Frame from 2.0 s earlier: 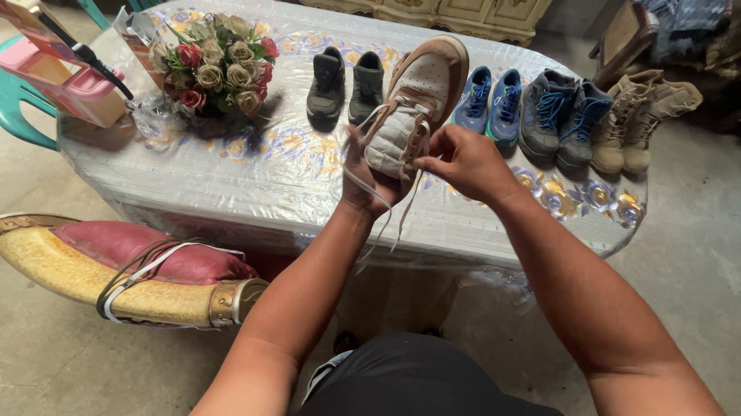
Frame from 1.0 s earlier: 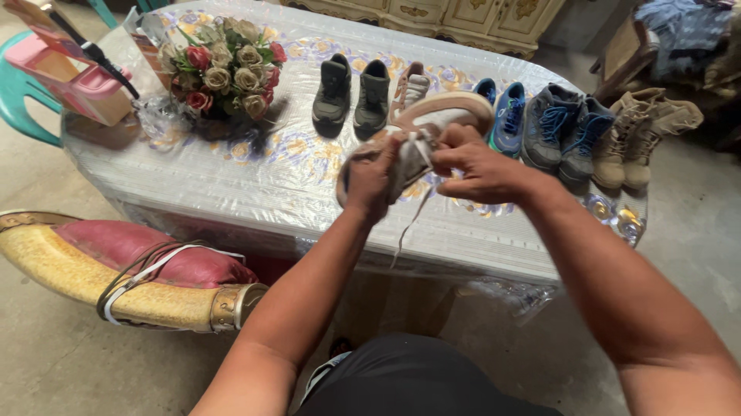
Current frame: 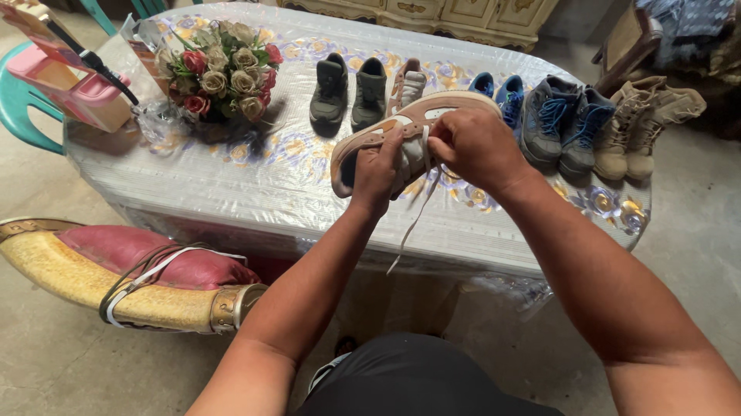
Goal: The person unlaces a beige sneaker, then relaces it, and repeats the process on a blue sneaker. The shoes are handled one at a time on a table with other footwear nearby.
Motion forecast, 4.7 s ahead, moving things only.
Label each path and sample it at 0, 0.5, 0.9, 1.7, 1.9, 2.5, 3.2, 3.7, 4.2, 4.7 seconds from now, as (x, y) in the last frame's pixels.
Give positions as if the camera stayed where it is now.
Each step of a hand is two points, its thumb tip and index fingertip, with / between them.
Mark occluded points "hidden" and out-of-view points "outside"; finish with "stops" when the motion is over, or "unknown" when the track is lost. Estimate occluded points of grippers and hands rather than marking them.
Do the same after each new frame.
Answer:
beige and white sneaker: (408, 136) (407, 135) (412, 137) (401, 120) (405, 123) (408, 128) (400, 135) (396, 141) (393, 140) (391, 138)
white shoelace: (426, 168) (420, 166) (425, 174) (412, 162) (419, 158) (424, 153) (421, 164) (418, 166) (418, 168) (415, 172)
left hand: (396, 128)/(414, 137) (379, 125)/(397, 128) (394, 126)/(411, 127) (363, 110)/(382, 106) (372, 111)/(395, 112) (380, 117)/(400, 115) (400, 132)/(408, 127) (391, 133)/(402, 137) (396, 138)/(404, 140) (405, 143)/(407, 145)
right hand: (431, 143)/(439, 139) (431, 214)/(440, 215) (435, 137)/(442, 137) (430, 199)/(436, 189) (432, 149)/(431, 128) (446, 128)/(451, 122) (428, 141)/(435, 140) (425, 146)/(425, 147) (429, 137)/(429, 148) (425, 147)/(432, 162)

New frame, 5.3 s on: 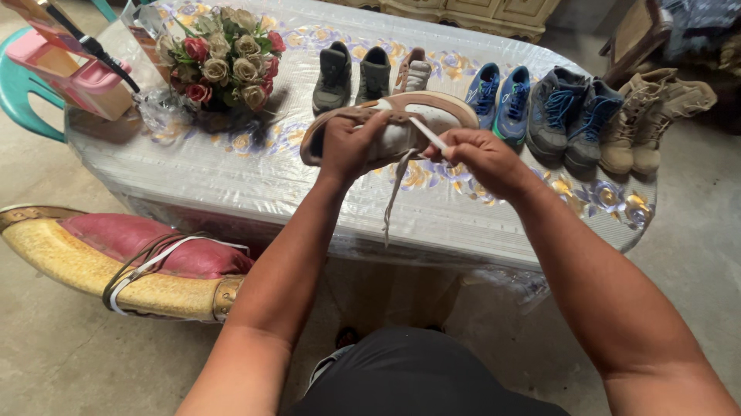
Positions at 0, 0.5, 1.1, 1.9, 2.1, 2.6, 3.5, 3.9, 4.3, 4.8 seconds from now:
beige and white sneaker: (390, 127) (385, 129) (387, 133) (374, 140) (384, 129) (389, 108) (424, 87) (403, 91) (399, 95) (388, 89)
white shoelace: (411, 150) (405, 163) (408, 170) (395, 165) (413, 149) (420, 122) (429, 101) (429, 112) (429, 111) (424, 103)
left hand: (383, 115)/(390, 120) (398, 126)/(394, 133) (406, 131)/(399, 140) (378, 120)/(376, 130) (386, 112)/(388, 123) (395, 91)/(389, 107) (433, 77)/(431, 86) (410, 71)/(403, 86) (404, 77)/(403, 89) (369, 75)/(373, 81)
right hand: (446, 147)/(432, 152) (438, 135)/(439, 150) (416, 141)/(433, 133) (414, 131)/(419, 113) (428, 91)/(419, 86) (421, 85)/(413, 71) outside (428, 64)/(420, 58) (435, 36)/(428, 37) (436, 69)/(443, 60)

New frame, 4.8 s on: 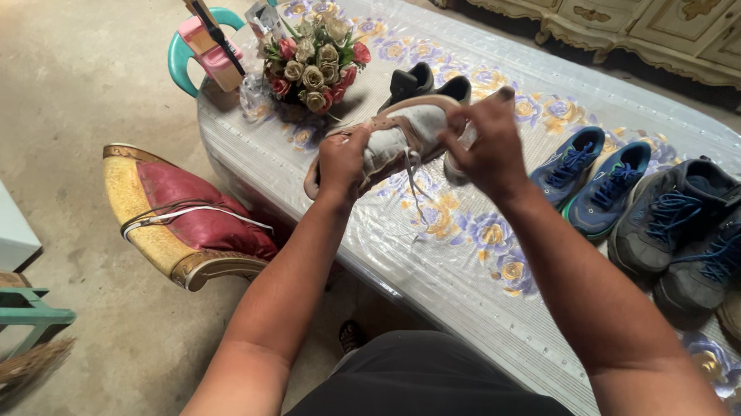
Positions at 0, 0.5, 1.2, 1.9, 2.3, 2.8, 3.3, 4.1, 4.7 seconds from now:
beige and white sneaker: (388, 141) (391, 131) (359, 130) (340, 124) (379, 133) (360, 132) (354, 157) (390, 159) (497, 172)
white shoelace: (413, 168) (413, 164) (405, 177) (416, 175) (419, 190) (428, 214) (440, 215) (399, 253) (428, 255)
left hand: (366, 123)/(376, 129) (361, 116)/(371, 123) (323, 128)/(337, 133) (302, 109)/(317, 113) (341, 125)/(354, 125) (325, 132)/(339, 136) (327, 139)/(335, 142) (406, 147)/(402, 144) (511, 171)/(512, 156)
right hand: (439, 135)/(450, 127) (419, 154)/(426, 153) (429, 155)/(425, 146) (444, 212)/(452, 203) (399, 161)/(411, 152) (422, 191)/(428, 196) (444, 207)/(443, 194) (403, 209)/(402, 219) (474, 217)/(466, 221)

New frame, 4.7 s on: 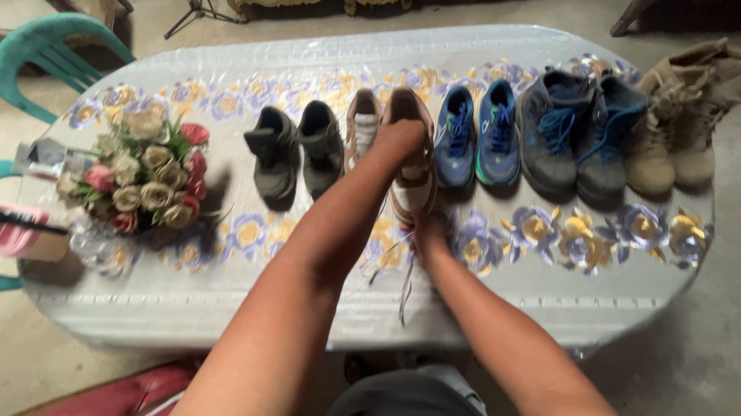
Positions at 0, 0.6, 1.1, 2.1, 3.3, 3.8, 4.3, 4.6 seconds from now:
beige and white sneaker: (410, 156) (408, 146) (406, 139) (403, 144) stops
white shoelace: (399, 266) (391, 268) (393, 264) (264, 214) outside outside outside (133, 398)
left hand: (427, 154)/(418, 139) (418, 141)/(417, 134) (420, 134)/(425, 108) (185, 229)/(193, 234) outside outside outside outside
right hand: (416, 207)/(410, 214) (407, 185)/(399, 197) (409, 186)/(406, 191) (224, 225)/(200, 204) outside outside outside/(96, 409) outside/(86, 407)

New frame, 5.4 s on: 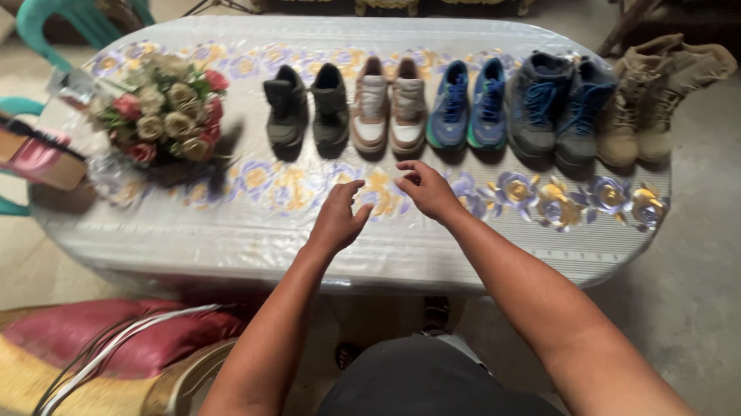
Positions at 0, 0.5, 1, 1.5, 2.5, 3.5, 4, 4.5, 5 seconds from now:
blue sneaker with green trim: (449, 106) (449, 106) (436, 113) (437, 118) (386, 162) (378, 174) (371, 164) (365, 160) (360, 154)
blue shoelace: (452, 101) (452, 101) (452, 101) (452, 101) (376, 168) (364, 181) (360, 175) (355, 175) (353, 173)
left hand: (370, 206)/(361, 181) (438, 174)/(428, 150) (443, 167)/(430, 150) (441, 165)/(430, 146) (352, 155)/(359, 152) (338, 199)/(344, 196) (334, 194)/(344, 187) (320, 196)/(337, 190) (322, 196)/(345, 187)
right hand: (396, 182)/(398, 168) (444, 157)/(448, 155) (434, 145)/(437, 157) (435, 151)/(437, 154) (428, 179)/(435, 162) (378, 114)/(384, 110) (371, 114)/(374, 107) (361, 103)/(369, 96) (343, 100)/(348, 88)

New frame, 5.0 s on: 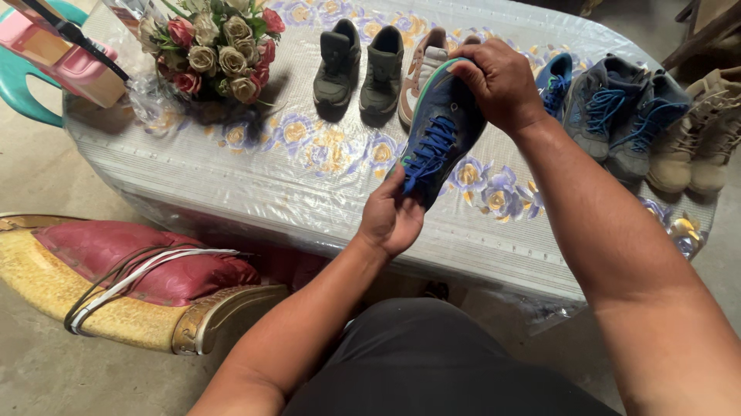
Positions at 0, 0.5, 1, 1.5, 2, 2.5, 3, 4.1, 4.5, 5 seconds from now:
blue sneaker with green trim: (442, 129) (412, 111) (364, 92) (360, 99) (352, 102) (357, 92) (344, 84) (367, 98) (357, 104) (338, 105)
blue shoelace: (428, 148) (404, 132) (362, 114) (352, 125) (350, 117) (351, 117) (335, 114) (361, 119) (362, 134) (346, 131)
left hand: (397, 165)/(420, 161) (367, 148)/(390, 139) (330, 138)/(345, 123) (331, 154)/(346, 144) (314, 137)/(340, 125) (302, 126)/(349, 112) (278, 113)/(337, 112) (311, 127)/(369, 122) (323, 129)/(350, 121) (308, 130)/(333, 122)
right hand: (451, 66)/(455, 54) (438, 64)/(454, 41) (391, 114)/(401, 75) (355, 139)/(353, 122) (426, 59)/(425, 66) (359, 143)/(362, 126) (314, 198)/(320, 193) (353, 148)/(363, 137) (363, 148)/(368, 153) (332, 145)/(351, 146)

